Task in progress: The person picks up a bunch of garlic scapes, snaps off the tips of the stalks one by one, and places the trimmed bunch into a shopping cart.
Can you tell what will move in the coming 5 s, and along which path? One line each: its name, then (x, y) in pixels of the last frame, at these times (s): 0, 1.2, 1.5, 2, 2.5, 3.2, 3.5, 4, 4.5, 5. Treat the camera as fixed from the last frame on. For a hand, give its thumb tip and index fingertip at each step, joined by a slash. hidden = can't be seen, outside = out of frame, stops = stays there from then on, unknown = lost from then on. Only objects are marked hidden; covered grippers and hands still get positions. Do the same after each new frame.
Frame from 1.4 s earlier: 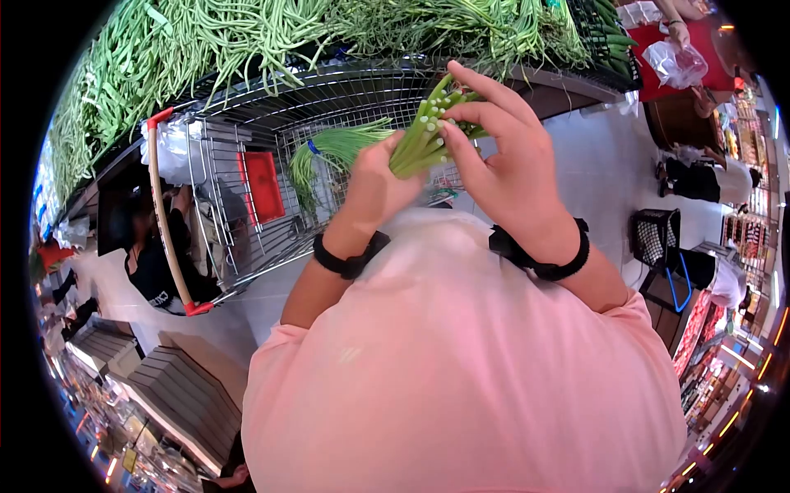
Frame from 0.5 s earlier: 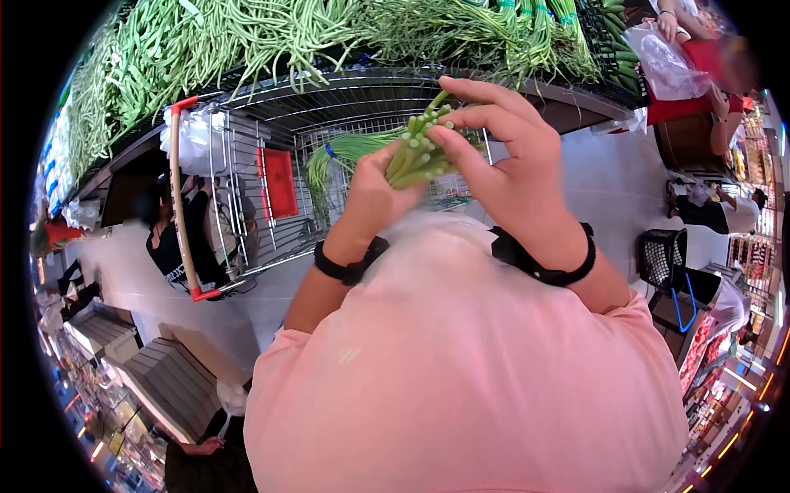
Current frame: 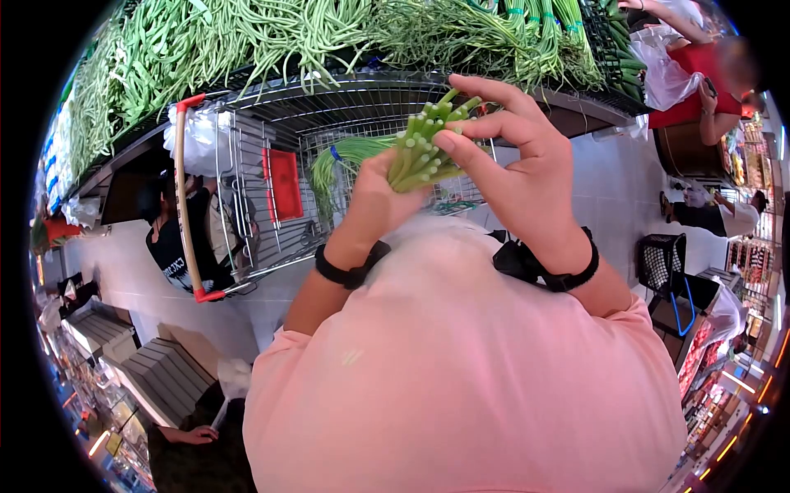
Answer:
bunch of green garlic scapes: (423, 150) (447, 151) (445, 153) (431, 155) (407, 147) (488, 109) (553, 98) (601, 107) (595, 129) (586, 130)
left hand: (430, 180)/(427, 146) (449, 179)/(453, 151) (451, 181)/(455, 150) (439, 183)/(444, 154) (436, 183)/(432, 143) (501, 173)/(510, 108) (548, 146)/(563, 104) (603, 141)/(596, 113) (592, 164)/(587, 135) (593, 157)/(590, 130)
right hand: (449, 141)/(454, 126) (478, 132)/(484, 122) (464, 142)/(466, 127) (445, 140)/(453, 129) (430, 220)/(446, 37) (500, 136)/(545, 59) (603, 110)/(615, 94) (633, 129)/(637, 118) (631, 134)/(638, 108) (623, 146)/(628, 132)

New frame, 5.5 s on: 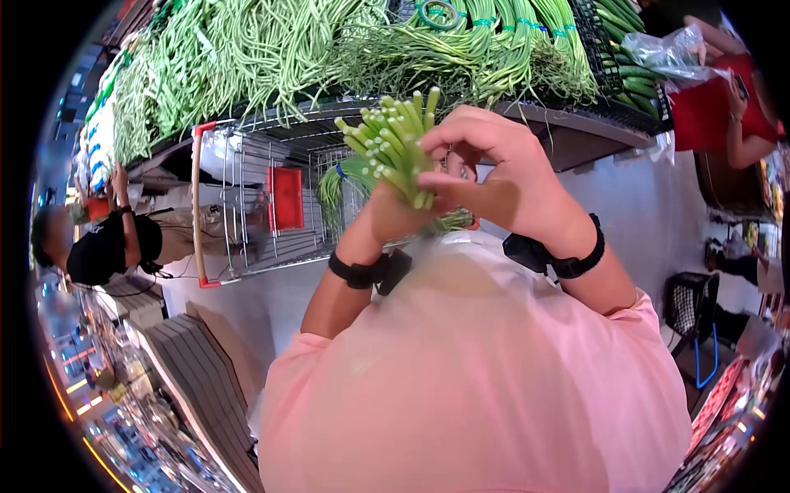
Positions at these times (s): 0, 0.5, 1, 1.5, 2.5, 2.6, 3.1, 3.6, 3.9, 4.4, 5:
bunch of green garlic scapes: (400, 154) (413, 166) (469, 160) (466, 148) (382, 156) (376, 157) (407, 146) (444, 143) (439, 149) (430, 152) (387, 133)
left hand: (449, 200)/(452, 160) (450, 233)/(458, 200) (496, 226)/(495, 190) (509, 188)/(504, 151) (447, 209)/(431, 178) (442, 211)/(425, 182) (461, 208)/(449, 183) (495, 198)/(491, 171) (501, 188)/(477, 137) (490, 198)/(476, 145) (446, 201)/(454, 153)
right hand: (424, 180)/(427, 155) (426, 190)/(434, 174) (496, 161)/(499, 146) (501, 171)/(504, 146) (390, 145)/(404, 132) (383, 149)/(397, 137) (425, 149)/(436, 141) (479, 140)/(479, 115) (478, 148)/(466, 116) (471, 150)/(465, 132) (368, 181)/(406, 77)

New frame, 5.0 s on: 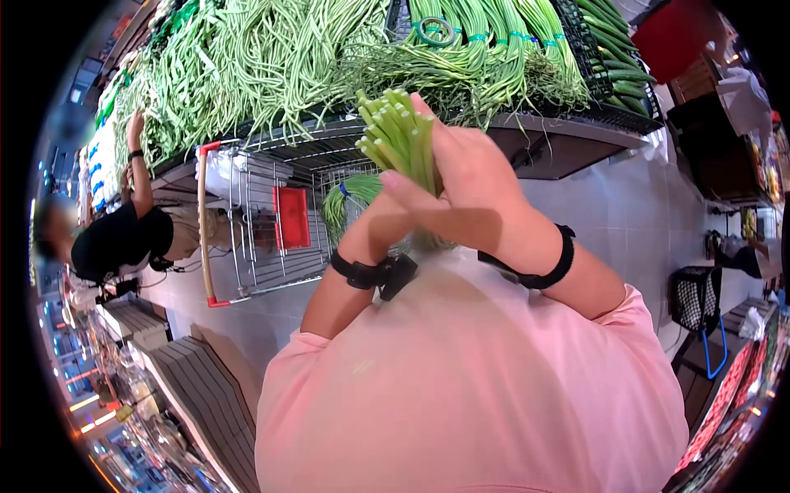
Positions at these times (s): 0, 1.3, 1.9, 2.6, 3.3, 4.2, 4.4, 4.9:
bunch of green garlic scapes: (404, 145) (479, 158) (421, 151) (435, 123) (477, 119) (470, 112) (435, 109) (386, 122)
left hand: (460, 207)/(464, 163) (523, 202)/(502, 181) (471, 199)/(455, 180) (481, 171)/(474, 172) (518, 136)/(507, 113) (511, 155)/(498, 116) (489, 150)/(476, 107) (439, 160)/(440, 136)
right hand: (389, 189)/(420, 92) (526, 154)/(529, 140) (421, 121)/(407, 80) (455, 157)/(436, 113) (478, 155)/(462, 77) (446, 157)/(523, 45) (454, 135)/(456, 71) (386, 141)/(385, 123)

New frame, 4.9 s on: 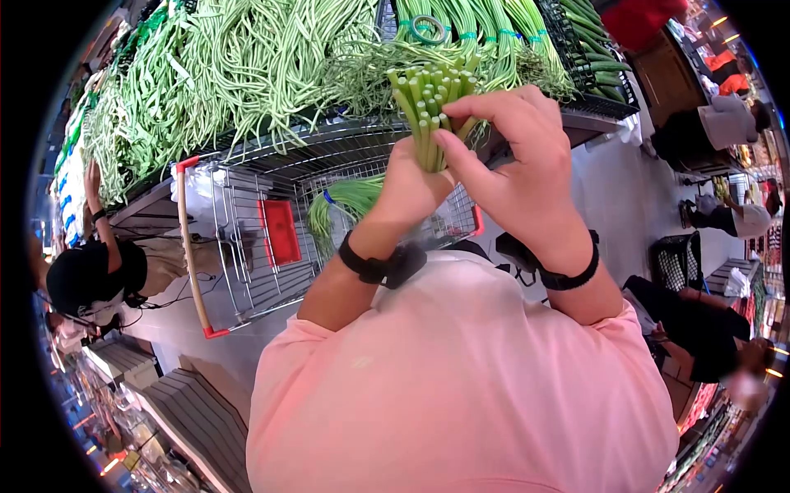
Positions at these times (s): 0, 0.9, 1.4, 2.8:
bunch of green garlic scapes: (431, 120) (367, 148) (374, 139) (544, 142)
left hand: (473, 157)/(471, 133) (415, 175)/(410, 150) (419, 177)/(417, 153) (552, 202)/(557, 171)
right hand: (453, 139)/(460, 120) (368, 147)/(378, 123) (373, 164)/(379, 152) (526, 158)/(538, 112)

